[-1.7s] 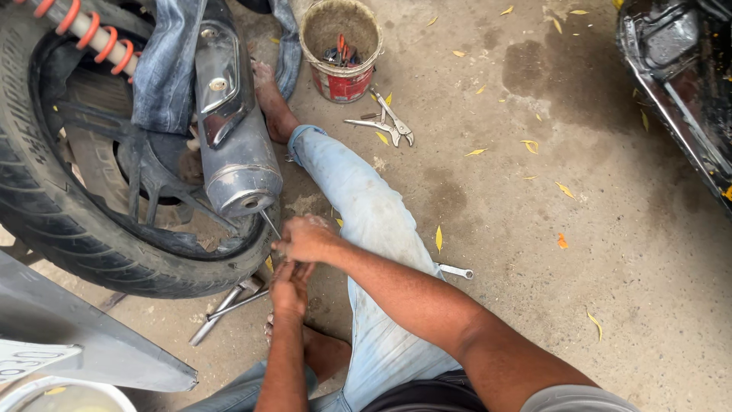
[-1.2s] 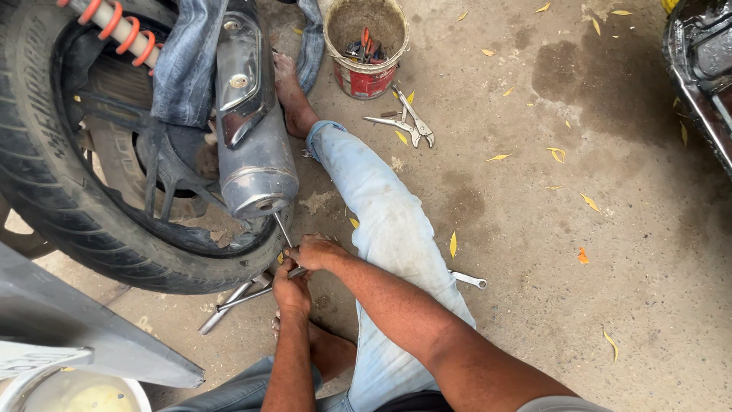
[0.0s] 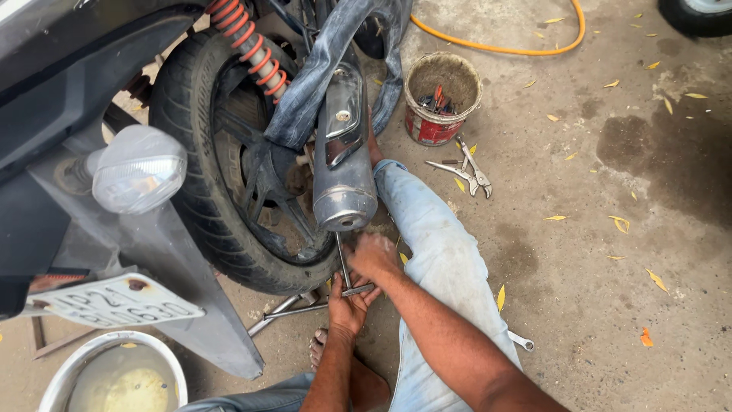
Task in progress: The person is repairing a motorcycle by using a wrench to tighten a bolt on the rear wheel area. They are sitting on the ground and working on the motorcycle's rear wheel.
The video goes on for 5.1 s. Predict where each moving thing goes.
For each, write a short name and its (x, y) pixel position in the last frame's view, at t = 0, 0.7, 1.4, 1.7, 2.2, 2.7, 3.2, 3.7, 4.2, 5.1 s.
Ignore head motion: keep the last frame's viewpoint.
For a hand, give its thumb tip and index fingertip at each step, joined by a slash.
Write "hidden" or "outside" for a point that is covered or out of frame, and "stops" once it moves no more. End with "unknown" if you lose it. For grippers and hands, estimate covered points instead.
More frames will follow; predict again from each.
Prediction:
thin steel T-handle socket wrench: (344, 263) (347, 261) (351, 251) (350, 257) (339, 257) (348, 248) (364, 239) (400, 235) stops
left hand: (336, 272)/(361, 265) (341, 296)/(321, 290) (360, 288)/(361, 279) (346, 284)/(355, 279) (335, 289)/(326, 287) (377, 283)/(364, 269) (344, 271)/(361, 265) (353, 278)/(358, 275) (358, 274)/(361, 272) (333, 277)/(341, 275)
right hand: (344, 249)/(361, 249) (351, 285)/(362, 282) (346, 265)/(363, 263) (345, 274)/(368, 275) (337, 287)/(357, 284) (338, 282)/(354, 281) (347, 259)/(358, 259) (346, 252)/(355, 244) (362, 236)/(374, 237) (353, 231)/(355, 241)

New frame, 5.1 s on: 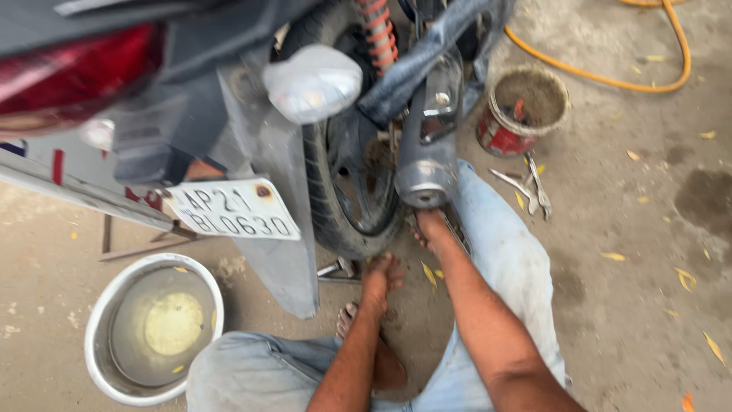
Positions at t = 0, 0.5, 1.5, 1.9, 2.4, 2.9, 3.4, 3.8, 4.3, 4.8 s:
steel T-handle socket wrench: hidden (408, 247) (406, 228) (402, 225) (405, 233) (400, 226) (396, 223) (398, 217) (401, 221) (400, 226)
left hand: (386, 253)/(391, 254) (394, 267)/(401, 273) (396, 265)/(402, 270) (405, 270)/(408, 275) (397, 260)/(405, 273) (389, 258)/(373, 263) (407, 267)/(389, 248) (409, 253)/(383, 236) (400, 250)/(412, 247) (405, 274)/(385, 247)
right hand: (414, 214)/(413, 224) (403, 242)/(406, 260) (401, 229)/(397, 236) (393, 230)/(394, 242) (394, 240)/(410, 258) (394, 246)/(406, 248) (390, 245)/(399, 252) (386, 237)/(402, 244) (394, 245)/(404, 249) (390, 252)/(405, 257)

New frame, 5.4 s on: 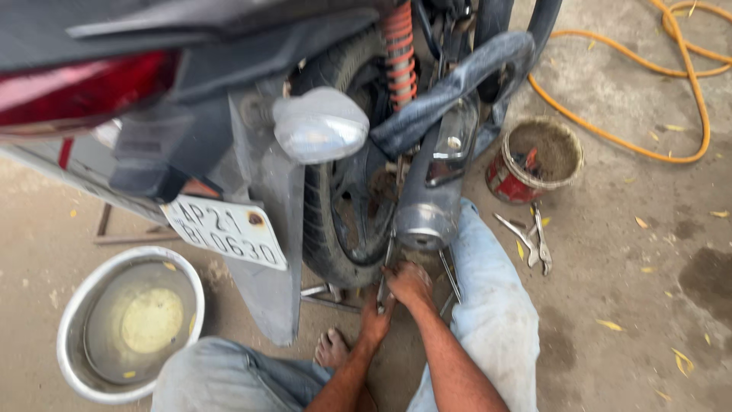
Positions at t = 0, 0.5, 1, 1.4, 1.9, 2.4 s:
left hand: (392, 292)/(380, 277) (374, 283)/(387, 290) (371, 288)/(361, 281) (382, 311)/(379, 290) (413, 306)/(398, 298) (374, 287)/(386, 290)
right hand: (384, 269)/(395, 275) (382, 280)/(391, 297) (375, 282)/(389, 302) (379, 288)/(396, 294) (387, 264)/(396, 271) (383, 289)/(384, 296)

